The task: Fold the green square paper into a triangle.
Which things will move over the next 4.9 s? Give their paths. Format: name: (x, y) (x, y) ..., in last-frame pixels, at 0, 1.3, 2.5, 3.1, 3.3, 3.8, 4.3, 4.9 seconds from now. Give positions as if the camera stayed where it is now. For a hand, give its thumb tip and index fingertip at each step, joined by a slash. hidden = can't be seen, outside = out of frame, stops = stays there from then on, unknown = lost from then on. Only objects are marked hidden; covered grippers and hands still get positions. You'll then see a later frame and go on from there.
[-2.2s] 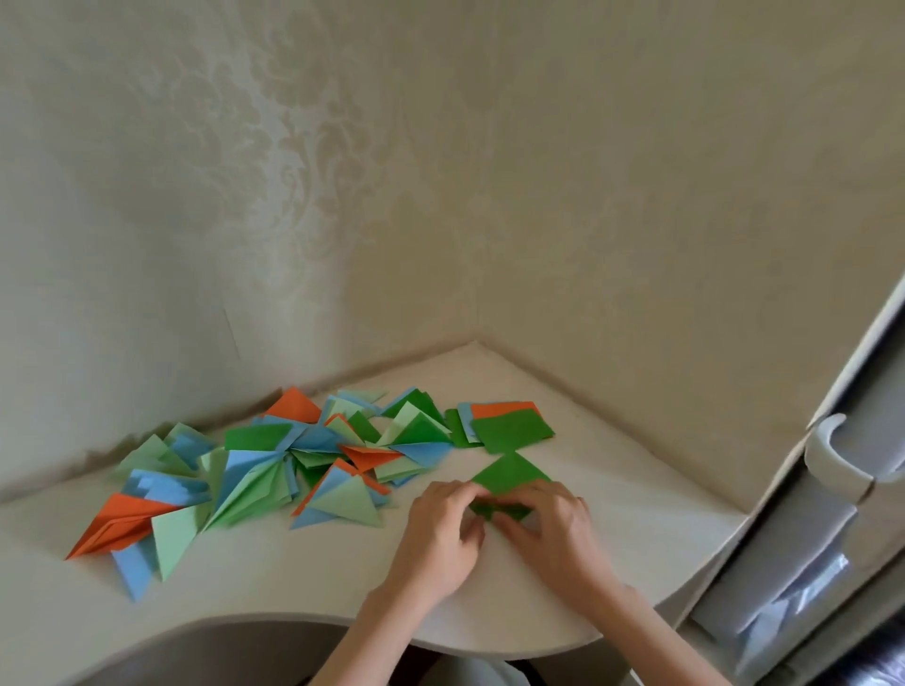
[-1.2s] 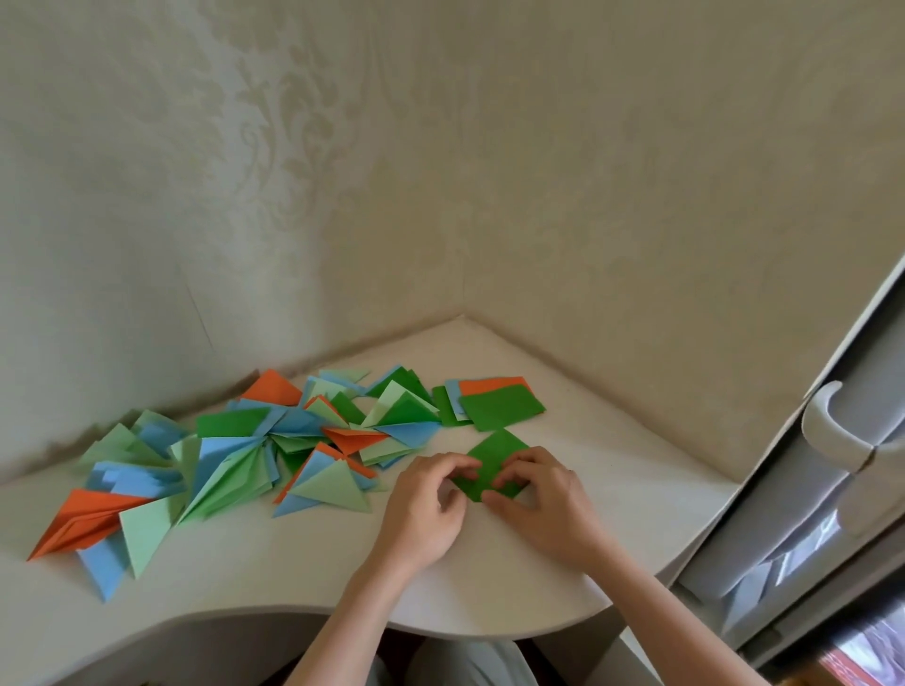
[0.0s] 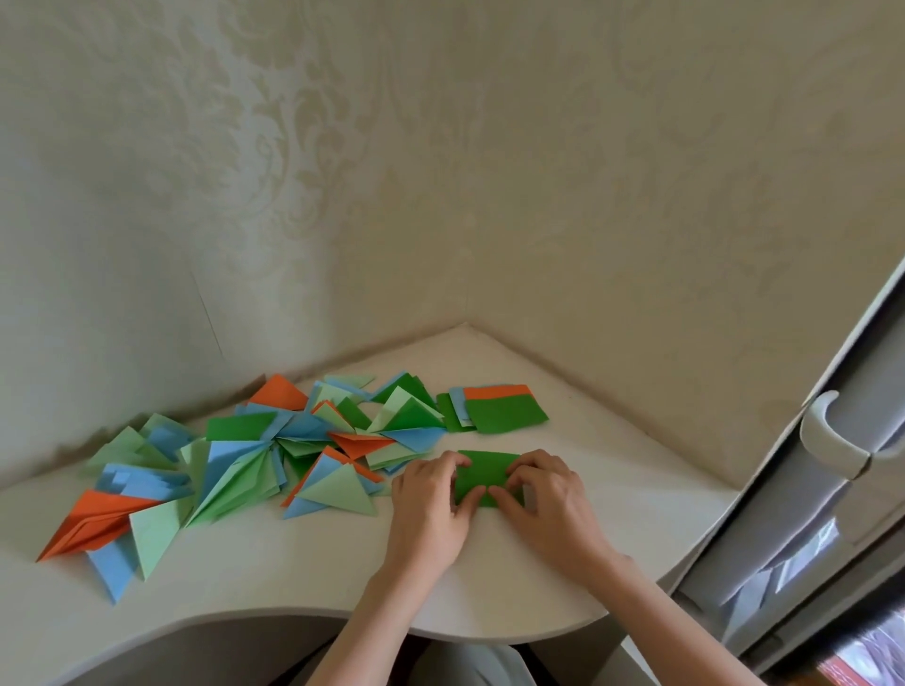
green square paper: (488, 477) (493, 486) (458, 490) (457, 494) (461, 491) (440, 483) (356, 499) (367, 485)
green square paper: (506, 413) (506, 413) (506, 413) (506, 413) (506, 413) (506, 413) (504, 414) (498, 430)
left hand: (485, 482)/(472, 461) (522, 517)/(489, 466) (454, 486)/(445, 469) (425, 491)/(434, 471) (456, 483)/(442, 457) (426, 471)/(423, 454) (344, 493)/(339, 482) (356, 487)/(357, 489)
right hand: (494, 488)/(509, 496) (564, 489)/(514, 451) (467, 492)/(477, 472) (495, 493)/(487, 474) (496, 492)/(483, 474) (483, 478)/(488, 471) (485, 433)/(487, 415) (497, 443)/(493, 442)

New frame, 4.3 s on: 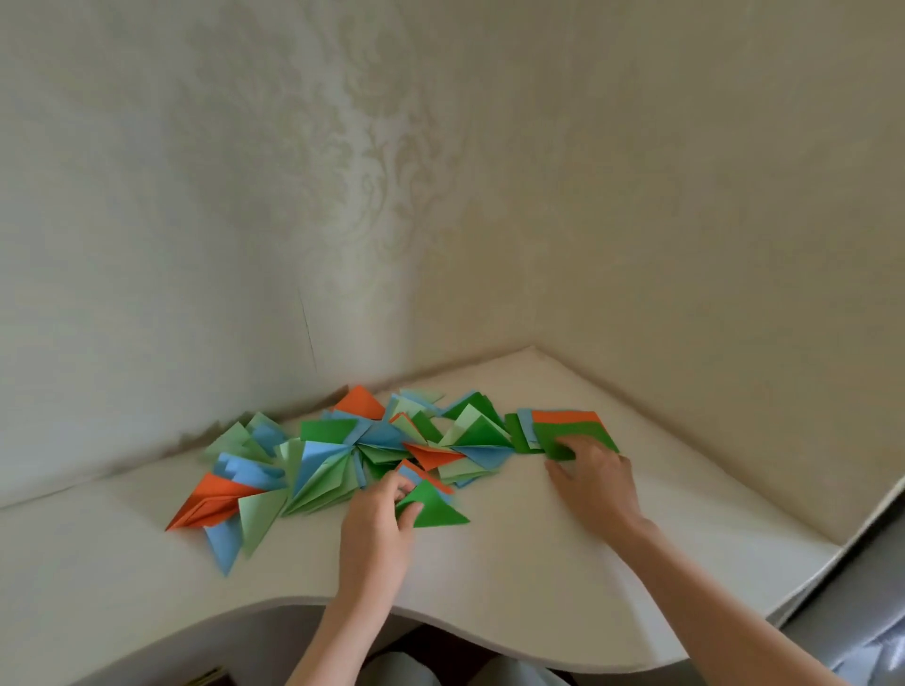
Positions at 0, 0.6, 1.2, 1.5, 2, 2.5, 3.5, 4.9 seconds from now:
green square paper: (573, 438) (567, 454) (587, 501) (579, 502) (577, 499) (575, 502) stops
left hand: (418, 501)/(413, 489) (428, 496)/(430, 498) (553, 521)/(563, 497) (570, 508)/(568, 494) (561, 503)/(565, 488) (537, 510)/(561, 495) (550, 509)/(555, 499) (581, 524)/(574, 496)
right hand: (554, 456)/(555, 439) (566, 468)/(562, 466) (564, 522)/(557, 514) (568, 514)/(566, 504) (564, 517)/(570, 499) (575, 527)/(572, 504) (566, 530)/(575, 520) (580, 519)/(578, 502)

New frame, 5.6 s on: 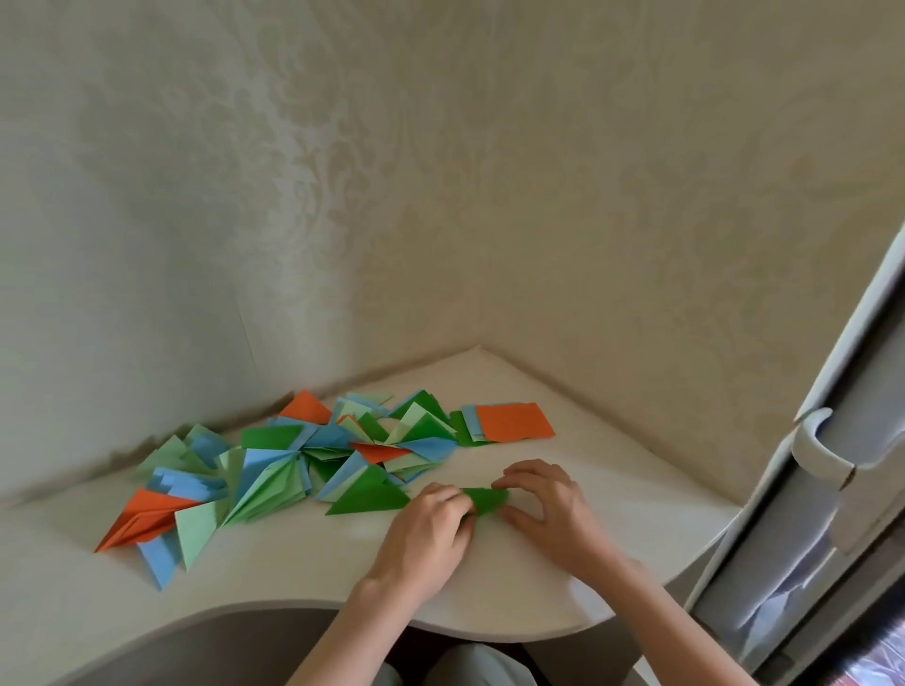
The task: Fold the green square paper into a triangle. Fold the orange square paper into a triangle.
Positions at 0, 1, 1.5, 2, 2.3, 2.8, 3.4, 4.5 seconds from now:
green square paper: (479, 499) (464, 498) (463, 504) (465, 502) (466, 502) (396, 495) (383, 485) (377, 488)
orange square paper: (513, 421) (513, 421) (513, 421) (513, 421) (513, 421) (513, 421) (513, 421) (512, 483)
left hand: (473, 506)/(477, 504) (456, 498)/(453, 488) (430, 506)/(451, 490) (430, 493)/(444, 463) (462, 490)/(451, 469) (389, 488)/(390, 473) (380, 488)/(385, 471) (477, 511)/(492, 479)
right hand: (499, 505)/(494, 483) (464, 495)/(483, 493) (488, 499)/(485, 485) (489, 492)/(479, 482) (489, 493)/(480, 482) (508, 457)/(508, 441) (496, 433)/(499, 436) (502, 521)/(496, 513)

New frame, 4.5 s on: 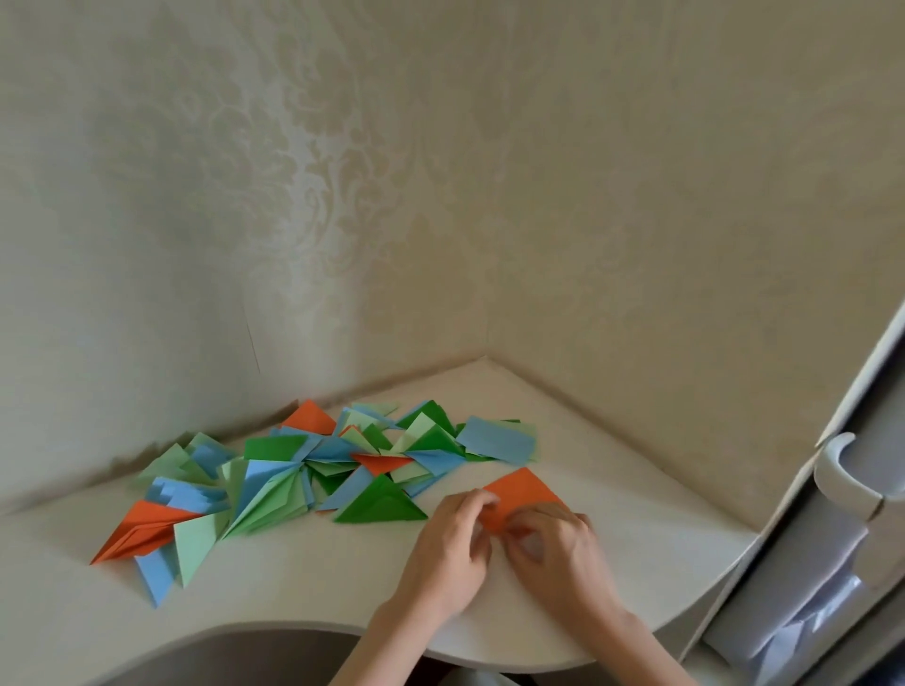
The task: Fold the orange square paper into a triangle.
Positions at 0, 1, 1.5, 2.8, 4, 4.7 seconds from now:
orange square paper: (519, 502) (518, 501) (513, 501) (501, 505) (506, 506) (496, 517)
left hand: (482, 531)/(498, 497) (500, 521)/(507, 493) (474, 525)/(501, 500) (491, 516)/(495, 506) (503, 535)/(508, 481) (488, 537)/(489, 523)
right hand: (509, 542)/(502, 533) (504, 525)/(509, 514) (505, 530)/(510, 528) (510, 522)/(521, 530) (517, 525)/(519, 496) (527, 561)/(504, 496)

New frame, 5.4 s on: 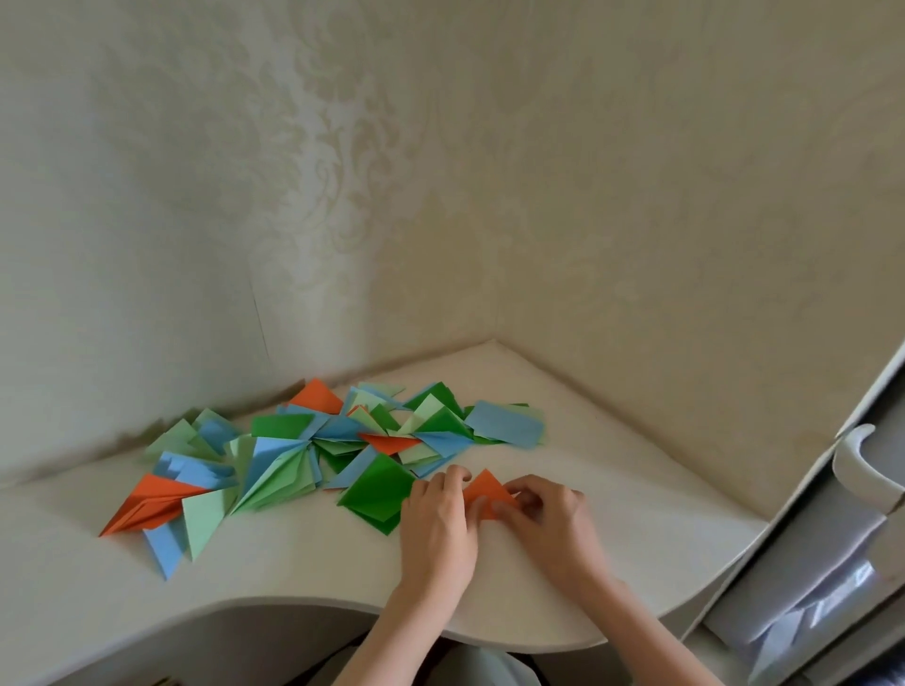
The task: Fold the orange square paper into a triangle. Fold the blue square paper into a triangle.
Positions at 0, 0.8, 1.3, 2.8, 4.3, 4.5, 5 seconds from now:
orange square paper: (486, 494) (483, 503) (486, 503) (386, 477) (377, 502) stops
blue square paper: (503, 424) (503, 424) (503, 424) (493, 423) (522, 478) stops
left hand: (488, 488)/(474, 468) (443, 504)/(459, 481) (475, 491)/(466, 454) (377, 468)/(363, 446) (517, 497)/(516, 494) (513, 495)/(507, 494) (506, 490)/(508, 480)
right hand: (493, 501)/(499, 493) (513, 502)/(510, 482) (522, 506)/(512, 489) (495, 433)/(506, 412) (526, 501)/(512, 487) (535, 508)/(516, 487) (512, 501)/(513, 484)

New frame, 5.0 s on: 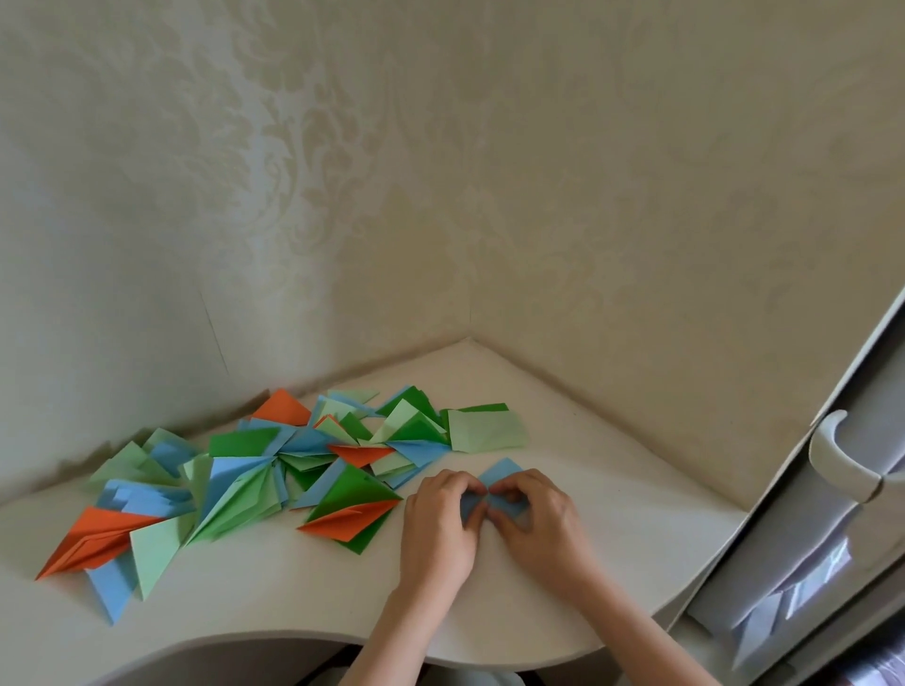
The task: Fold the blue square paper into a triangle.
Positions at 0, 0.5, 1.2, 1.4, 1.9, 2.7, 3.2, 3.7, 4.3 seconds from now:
blue square paper: (496, 488) (496, 490) (483, 499) (496, 499) (490, 500) (490, 499) (500, 497) (486, 519) (455, 512)
left hand: (484, 497)/(486, 487) (465, 500)/(481, 483) (455, 516)/(476, 500) (470, 508)/(480, 505) (481, 502)/(473, 487) (466, 508)/(469, 484) (513, 513)/(500, 477) (493, 529)/(484, 496) (445, 509)/(441, 503)
right hand: (491, 508)/(492, 490) (504, 503)/(491, 491) (502, 504)/(495, 505) (513, 508)/(507, 507) (502, 506)/(509, 518) (510, 513)/(505, 503) (521, 510)/(505, 503) (524, 521)/(495, 487) (470, 506)/(479, 514)

